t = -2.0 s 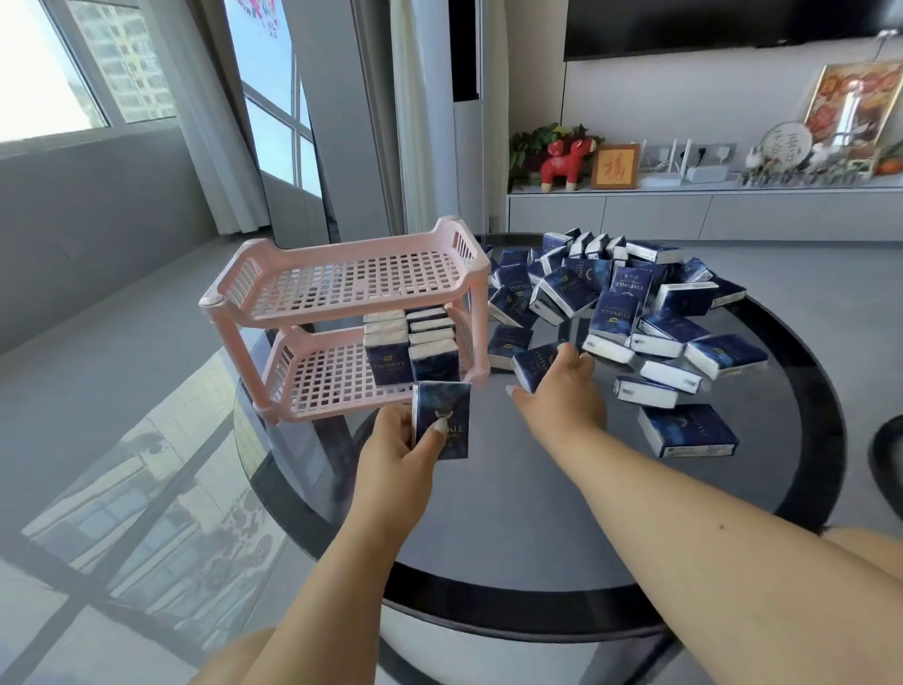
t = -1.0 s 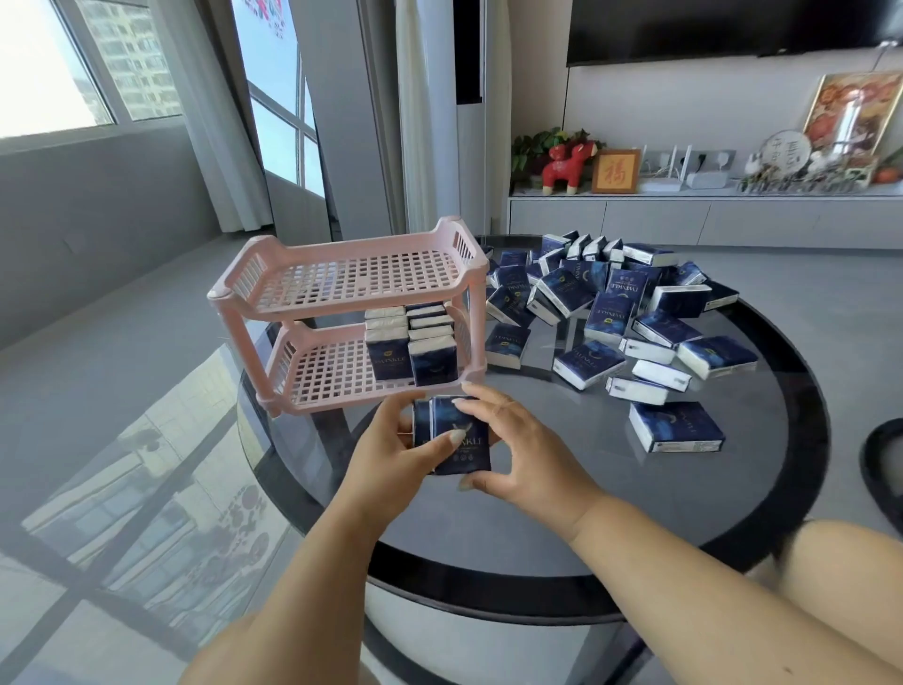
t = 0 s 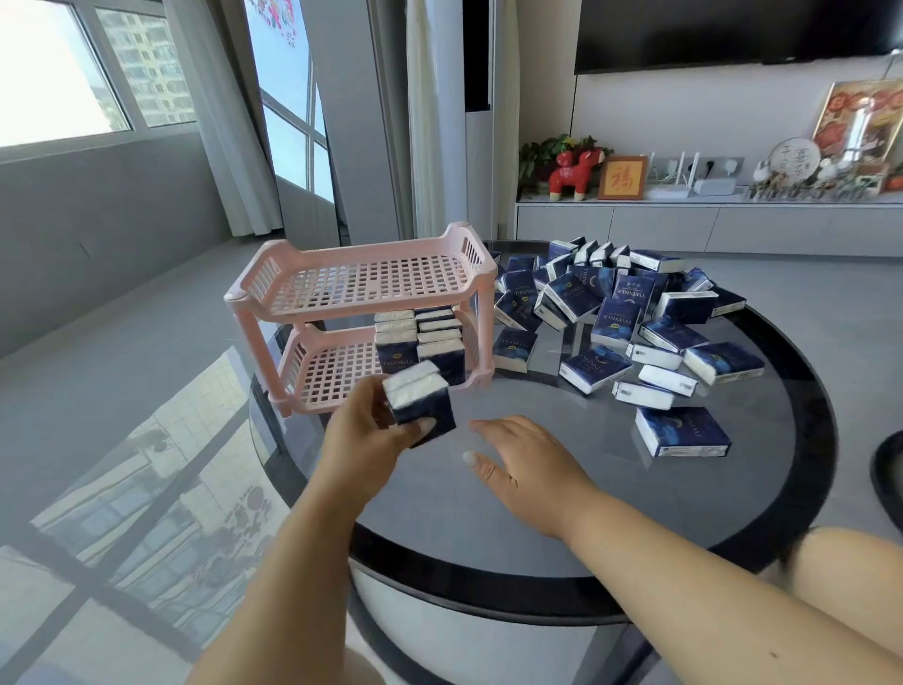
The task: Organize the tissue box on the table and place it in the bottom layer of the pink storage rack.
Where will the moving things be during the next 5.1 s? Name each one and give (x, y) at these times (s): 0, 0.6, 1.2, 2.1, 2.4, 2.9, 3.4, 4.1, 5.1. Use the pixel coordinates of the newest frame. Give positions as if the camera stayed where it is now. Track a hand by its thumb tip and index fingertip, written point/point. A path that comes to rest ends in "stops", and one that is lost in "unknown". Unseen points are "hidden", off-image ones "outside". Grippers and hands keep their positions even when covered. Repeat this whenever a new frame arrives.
navy tissue pack: (411, 387) (388, 338) (399, 347) stops
navy tissue pack: (425, 411) (392, 363) (400, 374) stops
navy tissue pack: (595, 369) (595, 369) (595, 369) (595, 369) (595, 369) (595, 369) (511, 415) (525, 429) (517, 461)
navy tissue pack: (683, 432) (683, 432) (683, 432) (683, 432) (683, 432) (683, 432) (615, 473) (626, 502) (626, 502)
navy tissue pack: (643, 395) (643, 395) (643, 395) (643, 395) (643, 395) (643, 395) (539, 457) (526, 497) (526, 497)
navy tissue pack: (667, 380) (667, 380) (667, 380) (667, 380) (651, 383) (627, 386) (564, 428) (575, 440) (575, 440)
navy tissue pack: (655, 357) (655, 357) (655, 357) (655, 357) (637, 357) (611, 358) (513, 395) stops
navy tissue pack: (724, 363) (724, 363) (724, 363) (724, 363) (724, 363) (724, 363) (724, 363) hidden (643, 428)
navy tissue pack: (674, 335) (674, 335) (674, 335) (674, 335) (674, 335) (674, 335) (674, 335) (621, 356) (579, 402)
left hand: (426, 427)/(408, 387) (396, 377)/(380, 338) (409, 372)/(386, 327) (470, 395)/(438, 356) (500, 423)/(472, 387) (518, 421)/(487, 395) (506, 401)/(492, 390) (506, 402)/(498, 389) (493, 446)/(473, 455)
right hand: (468, 452)/(468, 415) (469, 446)/(467, 434) (468, 444)/(470, 439) (483, 428)/(489, 428) (623, 347)/(630, 343) (617, 368)/(612, 349) (541, 394)/(521, 377) (633, 364)/(626, 356) (629, 433)/(655, 408)

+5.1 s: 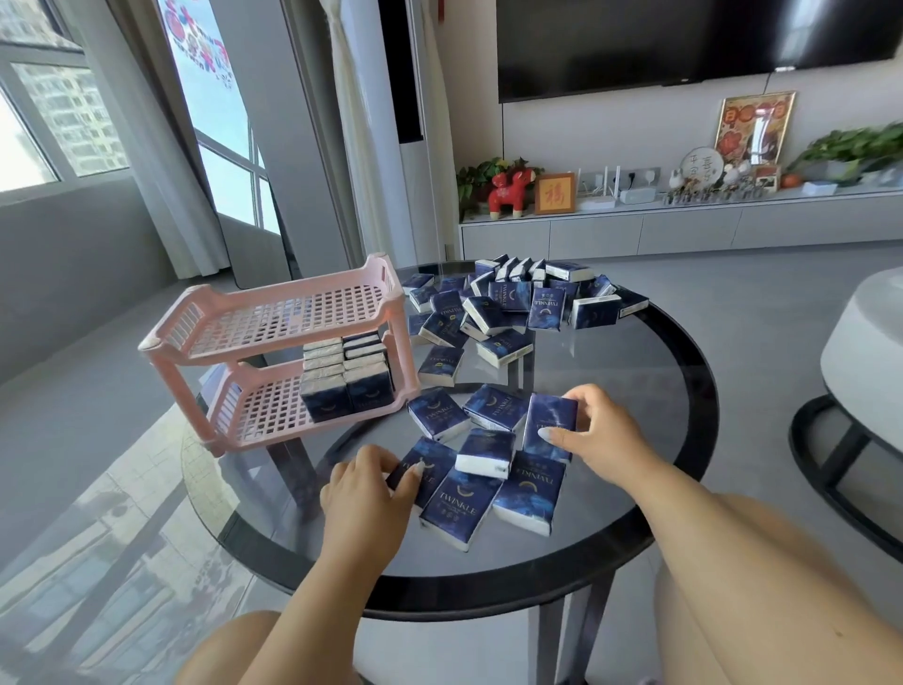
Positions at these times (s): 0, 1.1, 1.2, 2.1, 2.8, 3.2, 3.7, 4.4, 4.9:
navy tissue pack: (423, 469) (336, 465) (334, 468) (337, 436) (322, 453) (329, 437) (328, 438) (245, 368) (270, 348)
navy tissue pack: (485, 452) (485, 452) (485, 452) (468, 462) (376, 458) (361, 471) (353, 473) (272, 400) (288, 373)
navy tissue pack: (550, 425) (381, 459) (373, 461) (365, 461) (340, 452) (345, 445) (341, 451) (257, 377) (277, 351)
left hand: (414, 459)/(397, 470) (342, 474)/(361, 463) (341, 451)/(372, 453) (369, 469)/(343, 430) (346, 471)/(350, 452) (370, 487)/(345, 438) (369, 501)/(342, 442) (280, 414)/(242, 385) (291, 378)/(263, 368)
right hand: (539, 431)/(561, 406) (411, 496)/(394, 476) (406, 503)/(386, 481) (440, 469)/(448, 443) (387, 469)/(373, 447) (381, 476)/(383, 433) (355, 499)/(348, 435) (349, 446)/(358, 454) (329, 460)/(348, 453)

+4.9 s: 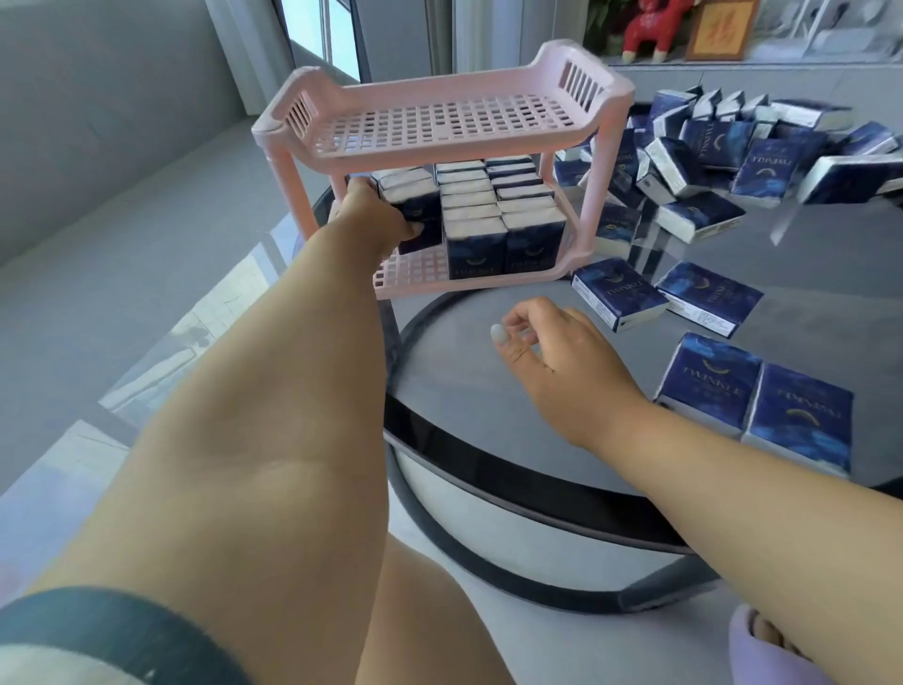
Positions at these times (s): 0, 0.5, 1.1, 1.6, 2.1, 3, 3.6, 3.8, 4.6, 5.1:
navy tissue pack: (800, 419) (800, 419) (800, 419) (800, 419) (769, 407) (754, 316) (679, 352) (672, 354) (557, 335) (411, 222)
navy tissue pack: (710, 383) (710, 383) (710, 383) (710, 383) (719, 378) (606, 322) (637, 356) (638, 313) (524, 299) (382, 197)
left hand: (420, 221)/(383, 203) (411, 217)/(394, 190) (403, 218)/(366, 171) (480, 295)/(452, 273) (693, 363)/(661, 376) (585, 340)/(575, 298) (640, 319)/(627, 318) (647, 346)/(610, 302) (529, 334)/(500, 286) (393, 237)/(356, 201)
right hand: (495, 328)/(507, 323) (489, 328)/(503, 323) (491, 328)/(503, 326) (551, 293)/(558, 330) (744, 341)/(757, 363) (741, 294)/(743, 299) (661, 340)/(702, 353) (675, 328)/(684, 330) (640, 300)/(578, 338) (553, 333)/(569, 367)

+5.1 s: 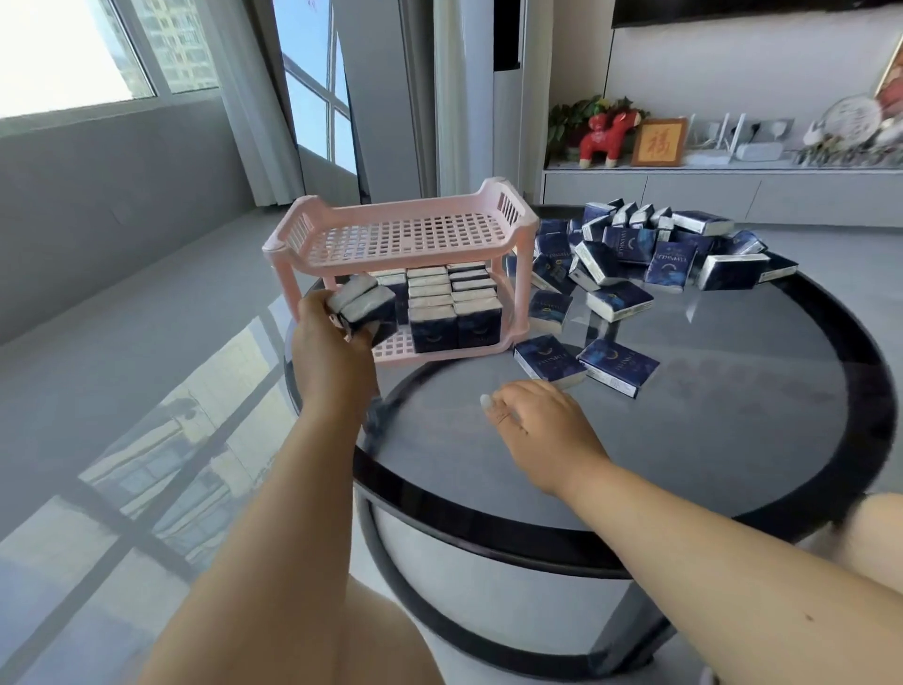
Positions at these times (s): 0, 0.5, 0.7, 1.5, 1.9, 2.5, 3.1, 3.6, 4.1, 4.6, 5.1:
navy tissue pack: (371, 315) (385, 314) stops
navy tissue pack: (351, 297) (373, 294) (380, 294) (387, 287) stops
navy tissue pack: (549, 360) (549, 360) (549, 360) (549, 360) (549, 360) (543, 357) (500, 361) (467, 388) (481, 395) (459, 387) (465, 367)
navy tissue pack: (617, 366) (617, 366) (617, 366) (617, 366) (617, 366) (617, 366) (617, 366) (613, 363) (525, 366) (488, 392) (485, 395)
left hand: (364, 322)/(336, 296) (386, 318)/(360, 295) (388, 318)/(363, 292) (371, 330)/(350, 303) (393, 339)/(374, 324) (466, 383)/(459, 375) (447, 361)/(453, 372) (451, 368)/(437, 366) (454, 369)/(457, 373) (494, 381)/(465, 364) (488, 401)/(470, 356)
right hand: (486, 396)/(502, 424) (483, 396)/(497, 418) (482, 397)/(496, 417) (481, 396)/(497, 417) (522, 379)/(539, 371) (507, 392)/(527, 362) (514, 407)/(494, 391) (564, 371)/(584, 333) (516, 374)/(544, 370) (503, 383)/(512, 390) (504, 386)/(491, 386)

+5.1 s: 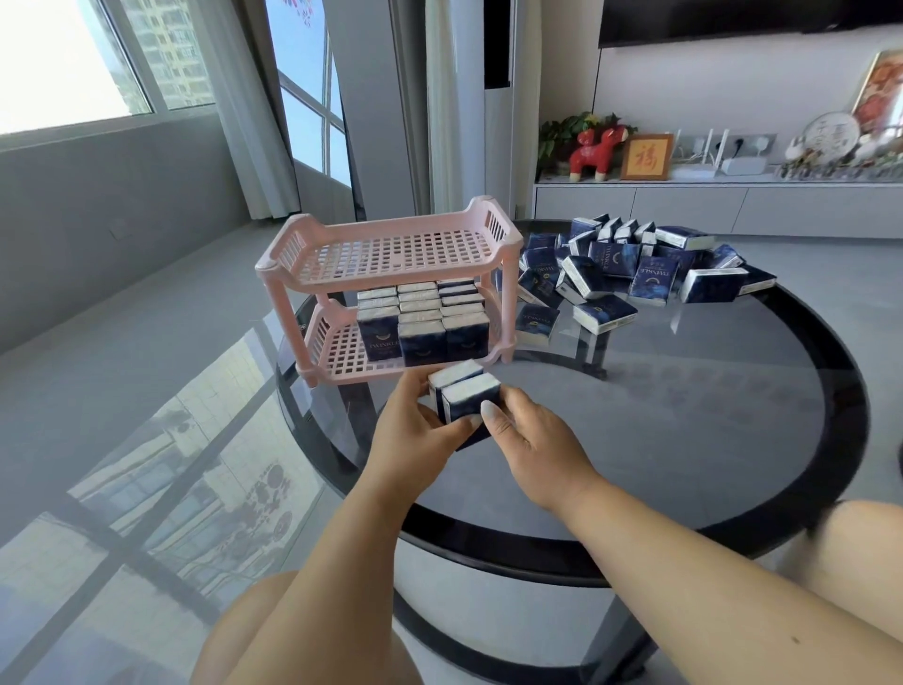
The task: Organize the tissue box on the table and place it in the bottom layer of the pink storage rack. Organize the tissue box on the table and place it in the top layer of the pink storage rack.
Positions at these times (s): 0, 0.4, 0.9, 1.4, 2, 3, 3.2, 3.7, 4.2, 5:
navy tissue pack: (451, 381) (406, 351) (357, 310) (372, 312) (373, 320) stops
navy tissue pack: (473, 408) (422, 377) (371, 337) (376, 343) (379, 346) (369, 346) stops
navy tissue pack: hidden hidden hidden hidden hidden (686, 235) (686, 235) (686, 235) (686, 235) (673, 269)
left hand: (475, 414)/(458, 370) (424, 383)/(395, 349) (369, 341)/(340, 307) (375, 344)/(355, 304) (380, 350)/(354, 305) (434, 346)/(393, 313) (471, 363)/(442, 330) (564, 375)/(557, 341) (612, 288)/(573, 261) (595, 227)/(575, 235)
right hand: (489, 400)/(479, 399) (482, 404)/(480, 396) (478, 404)/(481, 409) (478, 403)/(481, 409) (475, 404)/(480, 414) (483, 397)/(488, 417) (518, 375)/(501, 407) (596, 358)/(565, 386) (685, 240)/(669, 270) (623, 226)/(627, 232)

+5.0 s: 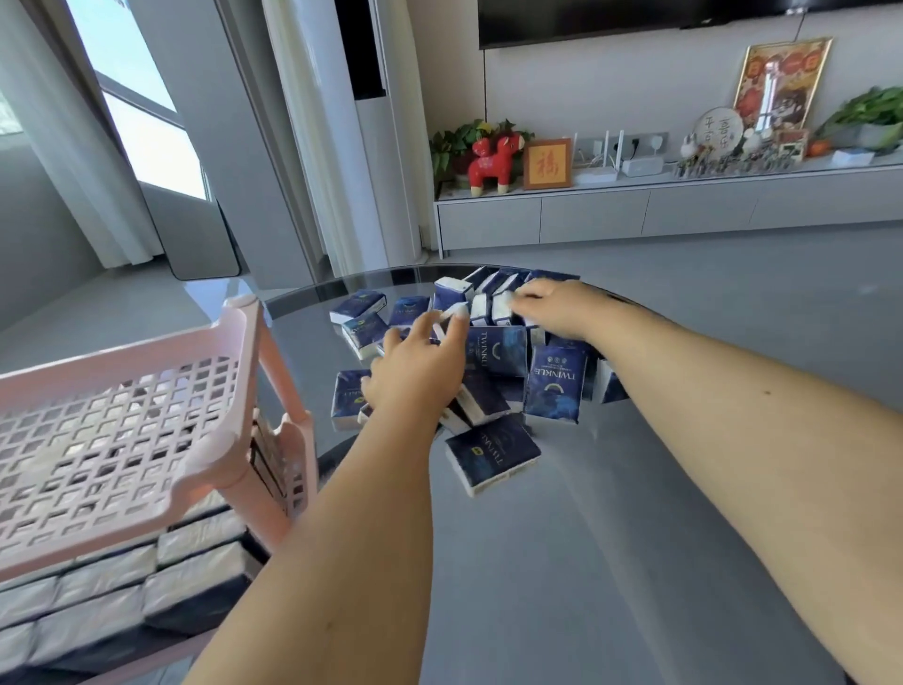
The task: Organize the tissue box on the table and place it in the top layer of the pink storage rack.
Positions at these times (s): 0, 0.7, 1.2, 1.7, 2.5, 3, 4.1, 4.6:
navy tissue pack: (492, 453) (520, 625) outside outside outside outside outside outside
navy tissue pack: (556, 381) (636, 610) outside outside outside outside outside outside
navy tissue pack: hidden (540, 542) outside outside outside outside outside outside
navy tissue pack: (480, 397) (493, 487) (510, 603) outside stops
navy tissue pack: (501, 308) (528, 414) (545, 556) (544, 619) stops
navy tissue pack: (480, 309) (500, 422) (498, 494) (494, 601) stops
navy tissue pack: (576, 371) (563, 431) (621, 561) (649, 653) stops
left hand: (459, 310)/(441, 312) (540, 423)/(506, 380) (544, 609)/(514, 531) outside outside outside outside outside
right hand: (505, 293)/(516, 292) (541, 431)/(532, 379) (594, 607)/(546, 512) outside outside outside outside outside

